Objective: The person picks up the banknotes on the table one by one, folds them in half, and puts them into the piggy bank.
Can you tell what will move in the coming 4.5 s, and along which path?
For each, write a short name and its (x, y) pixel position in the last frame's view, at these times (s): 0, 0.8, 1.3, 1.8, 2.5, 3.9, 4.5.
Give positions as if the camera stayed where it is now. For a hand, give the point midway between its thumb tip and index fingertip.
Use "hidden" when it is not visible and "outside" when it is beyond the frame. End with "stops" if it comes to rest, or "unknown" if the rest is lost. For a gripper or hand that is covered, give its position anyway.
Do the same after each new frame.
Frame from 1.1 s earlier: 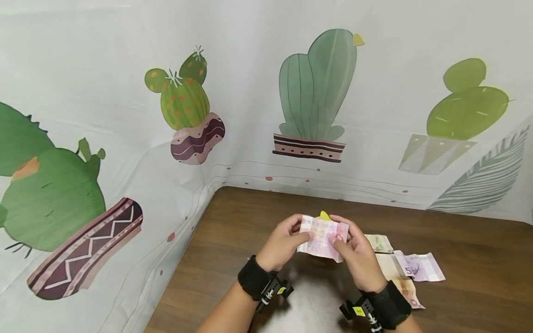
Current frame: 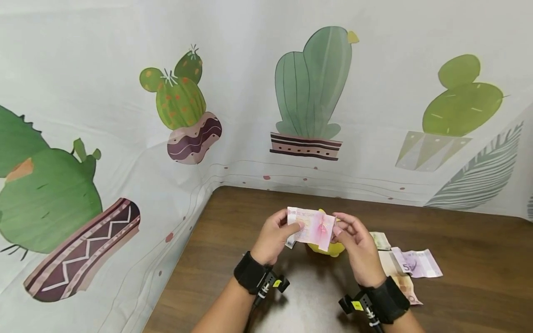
pink 100-yuan banknote: (311, 228) (307, 228) (309, 231) (312, 230) (311, 232) (316, 236) (318, 243)
left hand: (299, 220) (304, 221) (309, 223) (316, 223) (309, 224) (306, 222) (308, 227)
right hand: (330, 222) (318, 233) (314, 237) (314, 235) (318, 234) stops

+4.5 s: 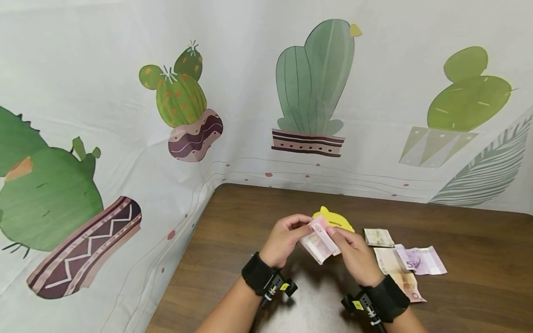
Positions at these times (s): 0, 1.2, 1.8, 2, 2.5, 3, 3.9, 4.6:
pink 100-yuan banknote: (320, 240) (321, 234) (322, 238) (321, 238) (320, 237) (319, 233) (321, 231) (315, 224)

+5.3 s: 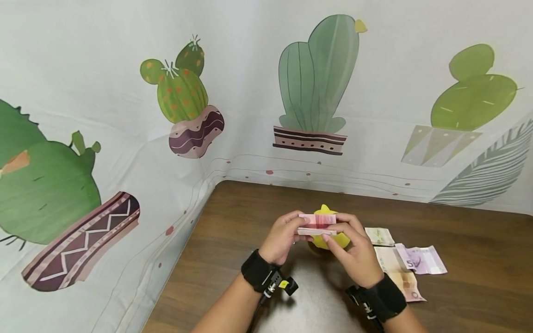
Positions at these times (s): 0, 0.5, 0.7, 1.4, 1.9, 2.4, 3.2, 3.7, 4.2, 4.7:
pink 100-yuan banknote: (317, 224) (319, 228) (320, 227) (324, 223) (324, 225) (324, 227) (325, 228) stops
left hand: (307, 221) (309, 223) (310, 223) (313, 217) (314, 218) (314, 219) (314, 223) (315, 227) stops
right hand: (320, 235) (323, 228) (325, 225) (329, 222) (328, 223) (323, 227) (321, 229) (322, 230) stops

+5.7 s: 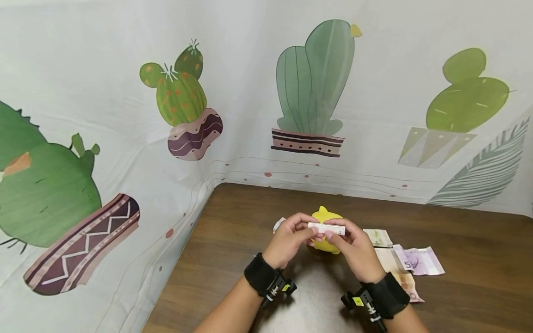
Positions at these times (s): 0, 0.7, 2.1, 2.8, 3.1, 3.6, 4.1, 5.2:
pink 100-yuan banknote: (326, 228) (330, 226) (351, 219) (348, 221) stops
right hand: (321, 228) (324, 227) (344, 218) (339, 221) stops

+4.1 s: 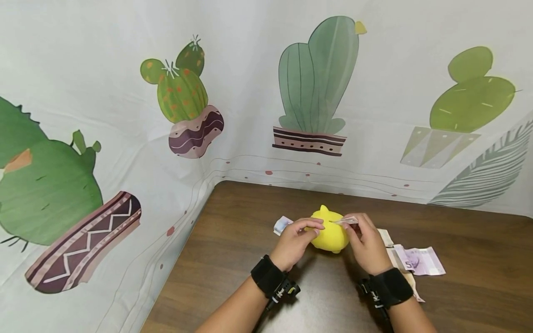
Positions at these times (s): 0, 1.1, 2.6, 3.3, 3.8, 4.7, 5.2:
pink 100-yuan banknote: (346, 221) (345, 219) (342, 218) (339, 220) (342, 220) (333, 221) hidden

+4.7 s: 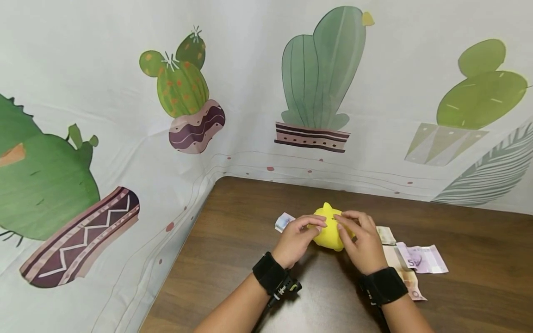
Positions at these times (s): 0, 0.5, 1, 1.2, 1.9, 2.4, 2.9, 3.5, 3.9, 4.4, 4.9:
folded blue banknote: (284, 221) (284, 221) (284, 221) (284, 221) (284, 221) (284, 221) (284, 221) (284, 221) (284, 221) (294, 228) (295, 226)
left hand: (320, 227) (319, 227) (320, 227) (320, 227) (320, 227) (320, 227) (309, 217) (290, 210) (289, 216) (292, 223) (290, 222)
right hand: (334, 221) (336, 225) (335, 226) (335, 226) (335, 226) (332, 225) (339, 216) (345, 214) (343, 215) (338, 219) (335, 222)

